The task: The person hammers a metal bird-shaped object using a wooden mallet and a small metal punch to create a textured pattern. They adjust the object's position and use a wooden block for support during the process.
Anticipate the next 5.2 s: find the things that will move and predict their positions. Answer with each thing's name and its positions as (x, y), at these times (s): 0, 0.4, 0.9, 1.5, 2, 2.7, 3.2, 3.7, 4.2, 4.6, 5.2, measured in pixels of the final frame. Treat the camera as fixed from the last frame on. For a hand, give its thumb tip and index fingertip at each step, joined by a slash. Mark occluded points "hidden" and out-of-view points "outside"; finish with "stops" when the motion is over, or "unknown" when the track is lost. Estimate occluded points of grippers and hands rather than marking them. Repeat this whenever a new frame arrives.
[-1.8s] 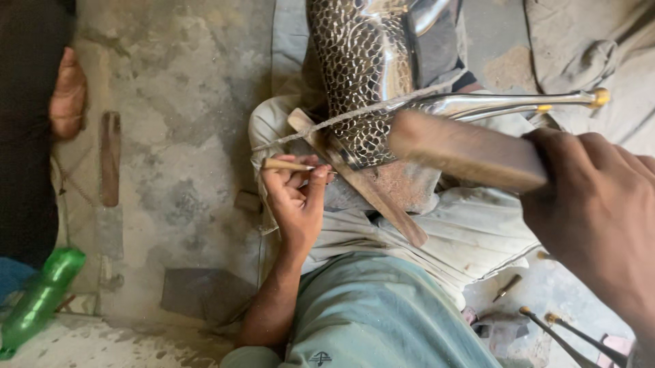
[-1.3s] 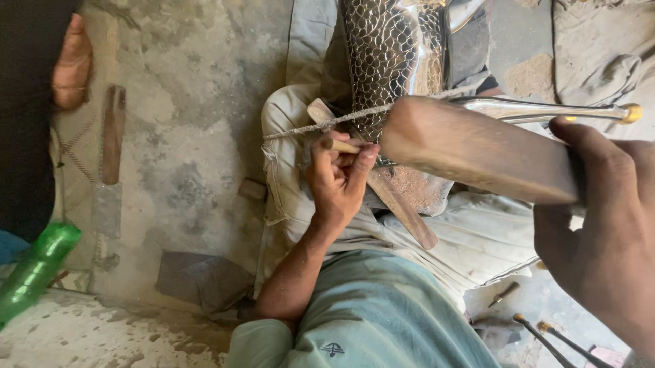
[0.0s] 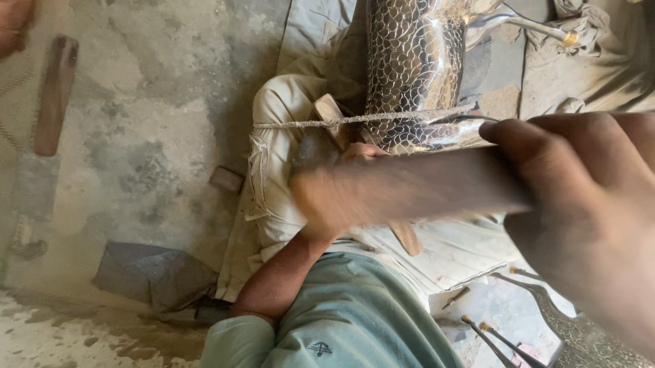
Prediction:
wooden mallet stick: (481, 179) (498, 156) (500, 157) (488, 165) (494, 159) (472, 195) (500, 196) (540, 209) (496, 242) (494, 242) (492, 237)
small metal punch: hidden hidden hidden hidden hidden hidden (361, 173) (267, 160) (332, 171) (307, 180) (314, 145)
left hand: (379, 166)/(376, 153) (389, 171)/(381, 148) (396, 172)/(392, 156) (397, 173)/(398, 163) (384, 170)/(379, 156) (385, 175)/(384, 167) (380, 175)/(376, 168) (288, 163)/(271, 152) (347, 181)/(340, 165) (325, 191)/(315, 173) (335, 162)/(323, 140)
right hand: (524, 180)/(501, 123) (519, 159)/(505, 113) (517, 155)/(505, 119) (504, 158)/(510, 122) (501, 162)/(502, 119) (481, 157)/(494, 131) (501, 168)/(517, 143) (500, 218)/(520, 224) (476, 235)/(485, 234) (473, 239)/(484, 236) (467, 236)/(478, 236)

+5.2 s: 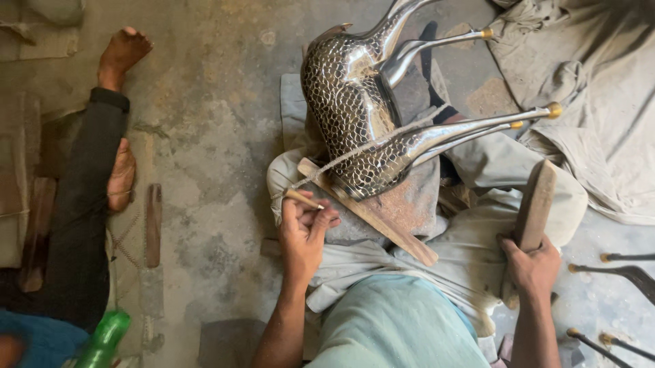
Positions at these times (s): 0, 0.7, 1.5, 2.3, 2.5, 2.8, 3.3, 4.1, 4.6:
wooden mallet stick: (530, 227) (530, 226) (536, 222) (607, 163) (579, 105) (431, 85) (426, 90) stops
small metal punch: (306, 200) (327, 195) (340, 208) (361, 155) (363, 161) (367, 160) (376, 157) stops
left hand: (326, 207)/(313, 194) (334, 206)/(325, 187) (345, 220)/(335, 210) (379, 158)/(363, 151) (380, 159)/(368, 155) (381, 158)/(373, 150) (392, 156)/(381, 145) (390, 156)/(382, 149) (395, 159)/(387, 153)
right hand: (501, 233)/(517, 230) (502, 226)/(511, 233) (504, 226)/(510, 227) (561, 194)/(591, 173) (549, 139)/(562, 101) (482, 73)/(441, 31) (455, 68)/(413, 47) (464, 89)/(425, 65) (475, 93)/(437, 58)

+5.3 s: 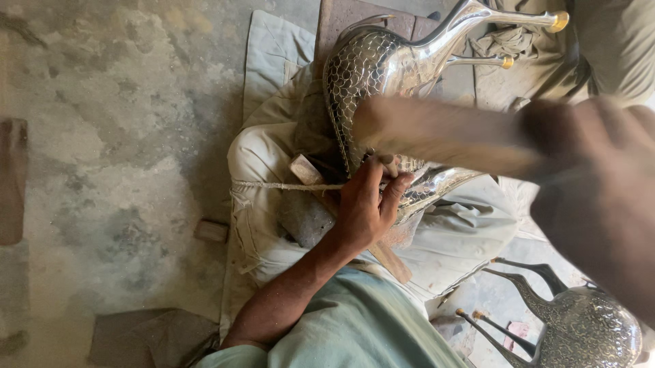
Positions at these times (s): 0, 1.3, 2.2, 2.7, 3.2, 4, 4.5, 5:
wooden mallet stick: (501, 140) (505, 150) (522, 148) (503, 164) (499, 164) (501, 162) (502, 163) (510, 166)
left hand: (406, 181)/(398, 159) (410, 180)/(405, 166) (395, 186)/(386, 172) (398, 187)/(396, 180) (400, 188)/(392, 177) (403, 186)/(395, 181) (401, 185)/(394, 175) (400, 187)/(393, 173)
right hand: (553, 157)/(527, 115) (538, 152)/(520, 108) (554, 165)/(537, 114) (539, 162)/(520, 120) (538, 164)/(517, 125) (539, 167)/(524, 131) (543, 169)/(533, 136) (540, 174)/(527, 140)

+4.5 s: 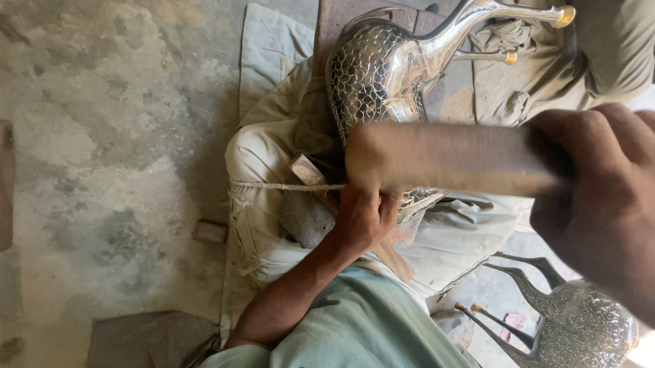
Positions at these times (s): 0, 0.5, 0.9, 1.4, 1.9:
wooden mallet stick: (507, 162) (515, 165) (500, 156) (524, 183) (513, 142)
small metal punch: hidden hidden hidden (356, 170) (379, 176)
left hand: (403, 184)/(396, 173) (402, 185)/(395, 171) (399, 187)/(395, 174) (374, 184)/(365, 164) (393, 185)/(386, 168)
right hand: (548, 167)/(540, 134) (546, 172)/(533, 138) (547, 171)/(533, 128) (571, 196)/(558, 141) (539, 168)/(539, 113)

